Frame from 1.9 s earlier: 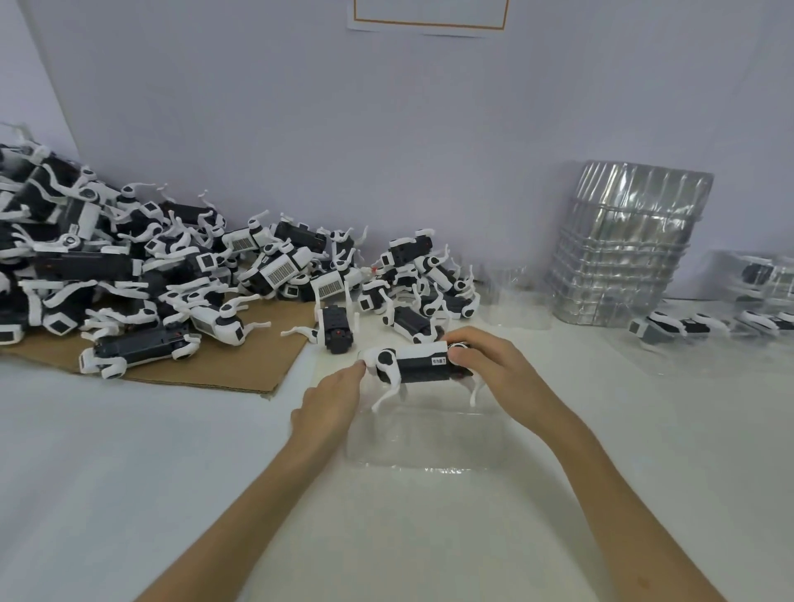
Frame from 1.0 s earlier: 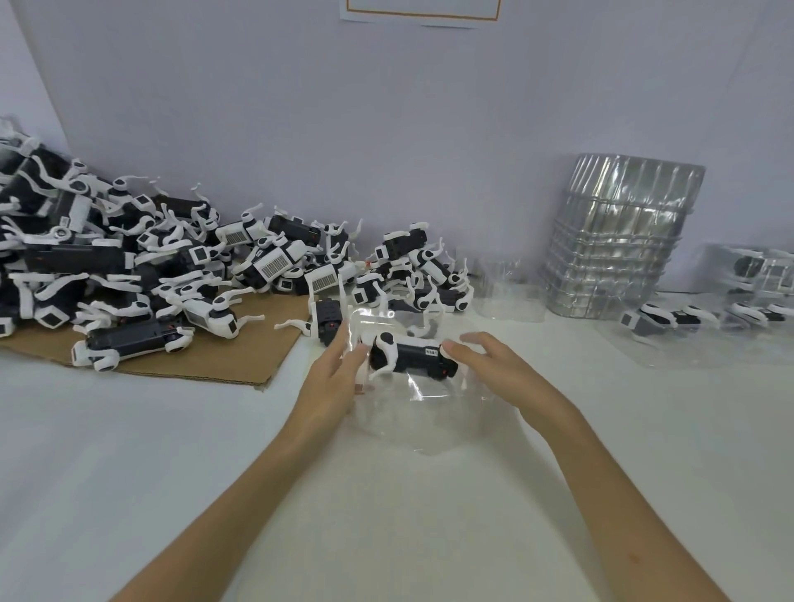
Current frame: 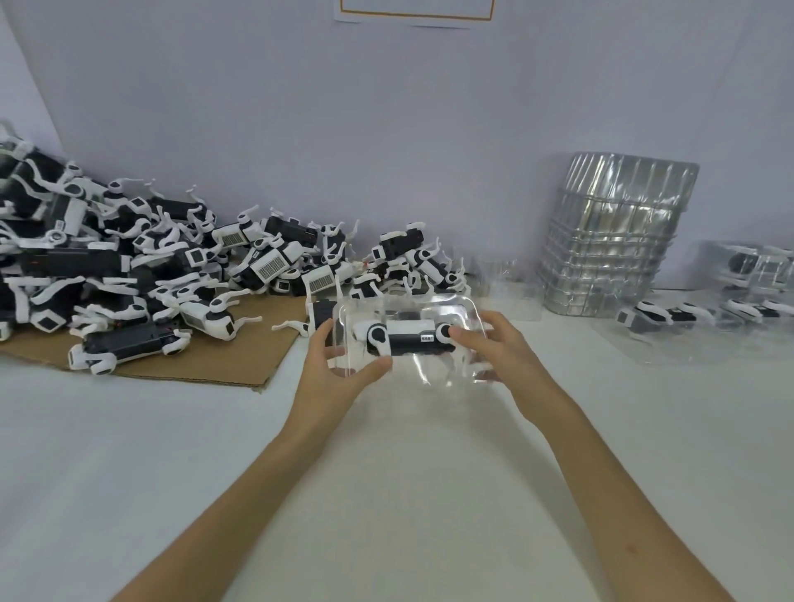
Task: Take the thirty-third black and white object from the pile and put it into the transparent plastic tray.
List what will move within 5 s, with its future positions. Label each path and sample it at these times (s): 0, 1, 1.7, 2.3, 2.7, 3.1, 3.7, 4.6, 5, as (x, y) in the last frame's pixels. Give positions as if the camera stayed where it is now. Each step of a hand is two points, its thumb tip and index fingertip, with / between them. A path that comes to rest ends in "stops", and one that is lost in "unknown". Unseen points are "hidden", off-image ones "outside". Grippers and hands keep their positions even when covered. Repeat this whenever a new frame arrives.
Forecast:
black and white robot dog: (407, 336) (554, 323) (664, 313) (676, 317) stops
clear plastic tray: (409, 340) (554, 340) (665, 329) (675, 332) stops
clear plastic tray: (506, 290) (506, 290) (506, 290) (506, 290) (501, 291) (491, 304) (405, 333) (379, 340) (372, 339)
black and white robot dog: (666, 317) (666, 317) (740, 303) (754, 311) stops
clear plastic tray: (666, 334) (666, 334) (741, 320) (753, 328) stops
left hand: (389, 354)/(340, 314) (377, 396)/(401, 397) (387, 403)/(412, 400) (381, 395)/(402, 392) (359, 377)/(380, 374) (399, 374)/(409, 365) (397, 357)/(402, 361) (321, 347)/(330, 346) (299, 350)/(311, 349)
right hand: (450, 328)/(462, 315) (527, 349)/(488, 344) (614, 351)/(600, 340) (554, 299)/(547, 283) (510, 303)/(507, 296) (479, 289)/(487, 285) (407, 350)/(409, 336) (512, 346)/(507, 328) (507, 324)/(511, 333)

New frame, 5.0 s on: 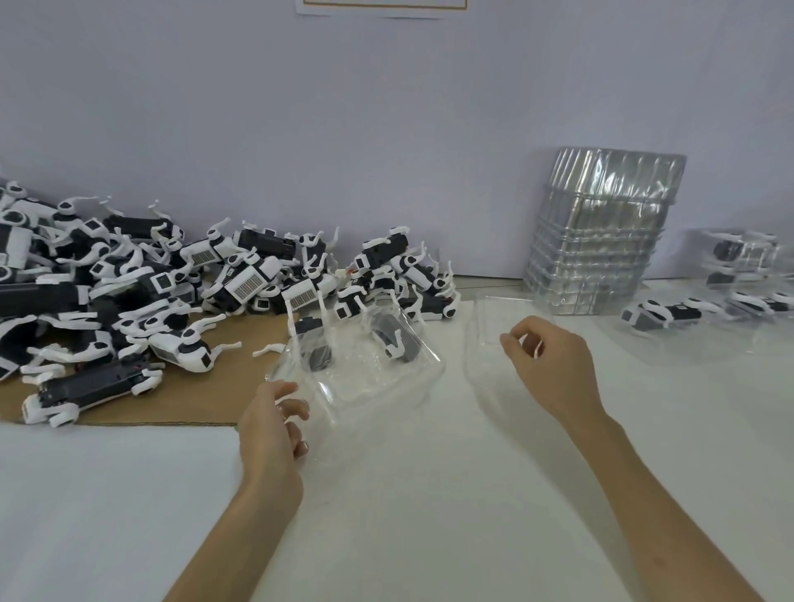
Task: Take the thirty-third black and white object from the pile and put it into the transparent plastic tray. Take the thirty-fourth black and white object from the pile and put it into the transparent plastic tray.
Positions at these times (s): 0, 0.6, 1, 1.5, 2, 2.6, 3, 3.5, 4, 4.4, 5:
black and white robot dog: (392, 335) (392, 335) (392, 335) (392, 335) (392, 335) (466, 289) (409, 359) (396, 377) (397, 383) (398, 385) (402, 396)
clear plastic tray: (362, 362) (435, 382) (495, 376) (444, 473) (421, 444) (411, 432) (406, 428) (404, 430) (401, 426) stops
clear plastic tray: (506, 333) (494, 306) stops
left hand: (283, 386)/(297, 382) (368, 425)/(392, 421) (344, 376)/(360, 376) (385, 408)/(372, 376) (358, 393)/(350, 368) (354, 387)/(342, 363) (342, 385)/(333, 359) (342, 378)/(336, 366) (331, 379)/(319, 359) (332, 378)/(322, 362) (343, 384)/(322, 358)
right hand: (504, 339)/(508, 348) (454, 364)/(464, 340) (473, 333)/(475, 320) (470, 354)/(461, 340) (415, 329)/(416, 333) (476, 326)/(488, 315) (458, 370)/(446, 361) (446, 384)/(431, 379) (455, 390)/(440, 391) (458, 389)/(441, 394) (464, 397)/(426, 387)

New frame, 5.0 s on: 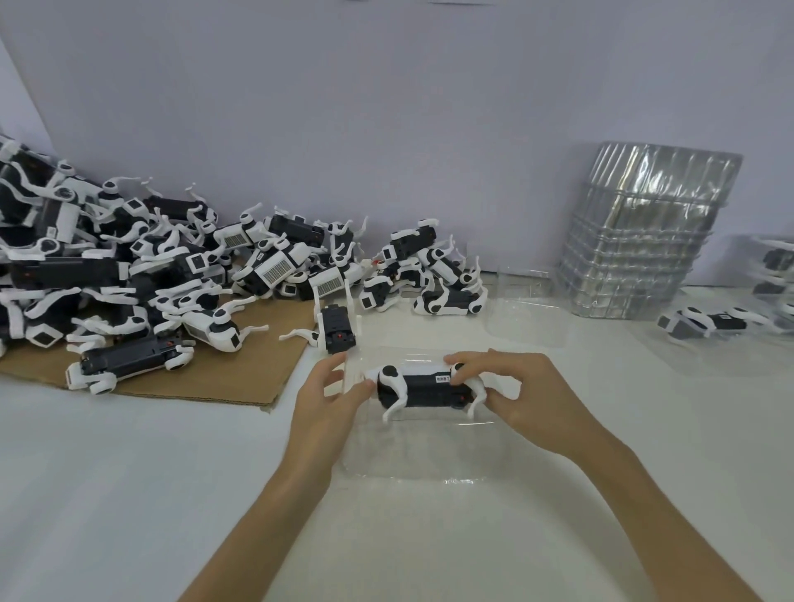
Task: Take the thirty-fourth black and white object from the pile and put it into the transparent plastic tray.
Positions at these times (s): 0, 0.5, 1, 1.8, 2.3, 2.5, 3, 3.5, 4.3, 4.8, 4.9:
black and white robot dog: (711, 323) (711, 323) (711, 323) (711, 323) (711, 323) (711, 323) (711, 323) (711, 323) (711, 323) (757, 319) (769, 320)
clear plastic tray: (711, 339) (711, 339) (711, 339) (711, 339) (711, 339) (711, 339) (711, 339) (711, 339) (711, 339) (757, 335) (769, 337)
black and white robot dog: (426, 389) (422, 369) (423, 365) (435, 369) (438, 378) (450, 372) (517, 360) (638, 332) (625, 317) (653, 317) (664, 318)
clear plastic tray: (422, 416) (424, 383) (427, 373) (433, 386) (443, 399) (455, 390) (522, 379) (639, 351) (624, 336) (652, 334) (664, 335)
left hand: (368, 372)/(348, 345) (365, 355)/(346, 322) (406, 390)/(350, 321) (381, 372)/(363, 339) (384, 379)/(368, 357) (392, 385)/(382, 352) (411, 410)/(408, 367) (392, 399)/(392, 373) stops
right hand: (490, 394)/(452, 381) (465, 373)/(464, 333) (466, 380)/(480, 321) (477, 353)/(488, 339) (439, 395)/(422, 365) (436, 388)/(430, 374) (453, 386)/(483, 380) (608, 353)/(607, 340) (542, 356)/(553, 323) (574, 335)/(590, 314) (588, 337)/(607, 315)

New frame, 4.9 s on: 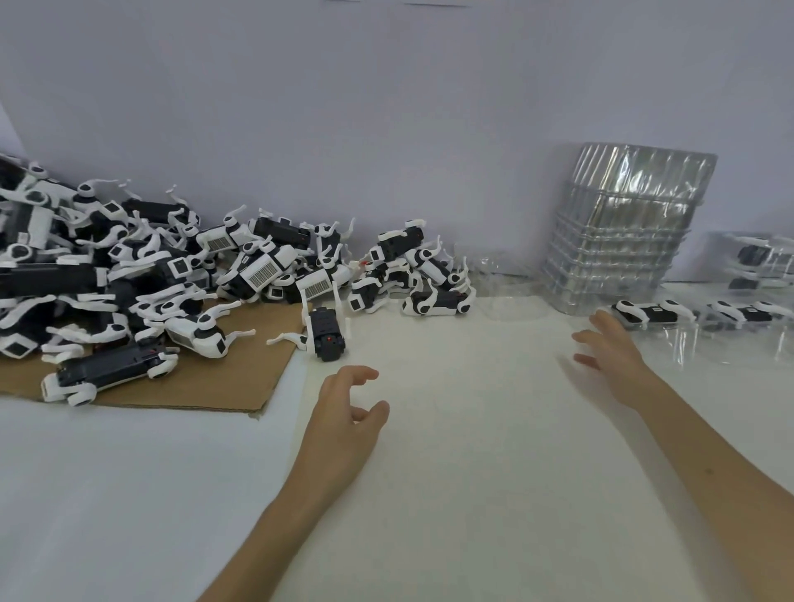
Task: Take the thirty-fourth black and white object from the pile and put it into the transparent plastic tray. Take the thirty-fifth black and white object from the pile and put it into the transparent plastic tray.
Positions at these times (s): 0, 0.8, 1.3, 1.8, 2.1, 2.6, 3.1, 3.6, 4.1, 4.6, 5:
black and white robot dog: (648, 314) (725, 317) (716, 319) stops
clear plastic tray: (648, 331) (725, 335) (710, 335) stops
clear plastic tray: (506, 289) (506, 289) (504, 281) (503, 279) (448, 243) (399, 347) (405, 397) (401, 404) (392, 408) (423, 409) (424, 412)
black and white robot dog: (325, 331) (325, 331) (325, 331) (325, 331) (325, 331) (325, 331) (325, 331) (325, 331) (343, 313) (391, 294) (426, 327)
left hand: (382, 397)/(379, 372) (384, 403)/(382, 376) (383, 403)/(384, 379) (386, 412)/(401, 405) (370, 373)/(384, 370) (347, 355)/(328, 333) (371, 382)/(373, 350) (374, 383)/(385, 376) (375, 383)/(387, 378) (373, 381)/(383, 381) (371, 367)/(329, 322)
right hand: (575, 334)/(592, 312) (633, 325)/(649, 307) (513, 322)/(510, 274) (520, 327)/(527, 306) (473, 333)/(485, 321) (469, 383)/(455, 371) (470, 359)/(462, 370) (344, 322)/(360, 326) (373, 294)/(359, 294) (425, 293)/(427, 297) (463, 352)/(467, 351)

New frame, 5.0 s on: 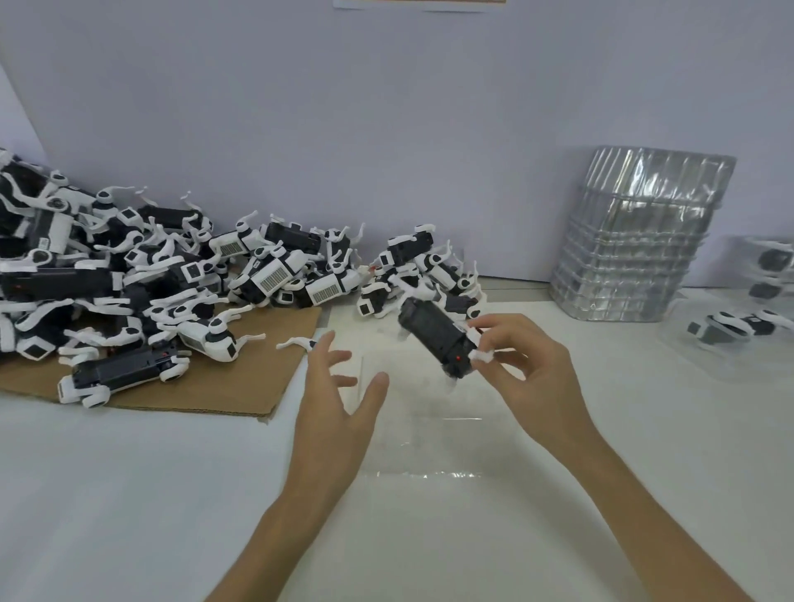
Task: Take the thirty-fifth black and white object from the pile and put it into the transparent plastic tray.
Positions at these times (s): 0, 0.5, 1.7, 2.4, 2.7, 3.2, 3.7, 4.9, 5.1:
clear plastic tray: (432, 416) (432, 416) (432, 416) (435, 418) (439, 417) (438, 418) (469, 416) (716, 419) (716, 419)
black and white robot dog: (437, 333) (404, 372) (424, 333) (439, 392) (440, 392) (441, 397) (446, 402) (724, 400) (724, 400)
left hand: (381, 372)/(339, 327) (378, 367)/(377, 345) (380, 365)/(344, 317) (371, 382)/(389, 382) (390, 383)/(393, 346) (415, 403)/(430, 410) (392, 389)/(409, 364) (376, 385)/(380, 358) (404, 428)/(393, 388)
right hand: (474, 358)/(479, 357) (472, 388)/(453, 386) (474, 346)/(475, 317) (474, 374)/(466, 367) (480, 361)/(467, 356) (480, 375)/(468, 392) (407, 408)/(415, 338) (599, 389)/(575, 365) (481, 392)/(459, 366)

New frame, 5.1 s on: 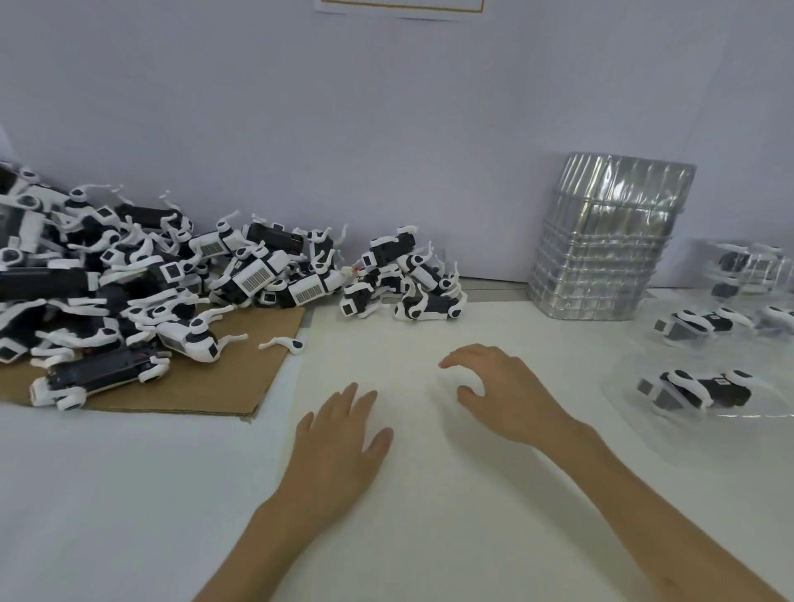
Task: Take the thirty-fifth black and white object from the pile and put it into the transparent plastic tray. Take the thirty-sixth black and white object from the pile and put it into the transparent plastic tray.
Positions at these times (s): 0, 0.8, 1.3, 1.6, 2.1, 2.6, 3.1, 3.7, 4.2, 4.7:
black and white robot dog: (431, 305) (418, 310) (411, 319) (411, 319) (411, 319) hidden hidden hidden hidden hidden
small stack of clear plastic trays: (625, 182) (625, 182) (625, 182) (626, 182) (644, 144) (402, 332) (401, 349) (396, 360) (396, 364) (402, 365)
left hand: (384, 423)/(374, 385) (385, 441)/(375, 400) (386, 439)/(376, 392) (401, 467)/(392, 430) (390, 400)/(394, 406) (410, 411)/(408, 381) (357, 366)/(369, 364) (380, 367)/(397, 360) (373, 369)/(400, 360) (373, 369)/(395, 357)
right hand: (459, 387)/(438, 363) (418, 321)/(415, 300) (522, 216)/(541, 175) (587, 178)/(619, 154) (604, 156)/(630, 131) (385, 349)/(415, 320) (403, 368)/(419, 355) (423, 336)/(415, 330) (427, 336)/(412, 333) (406, 353)/(417, 317)

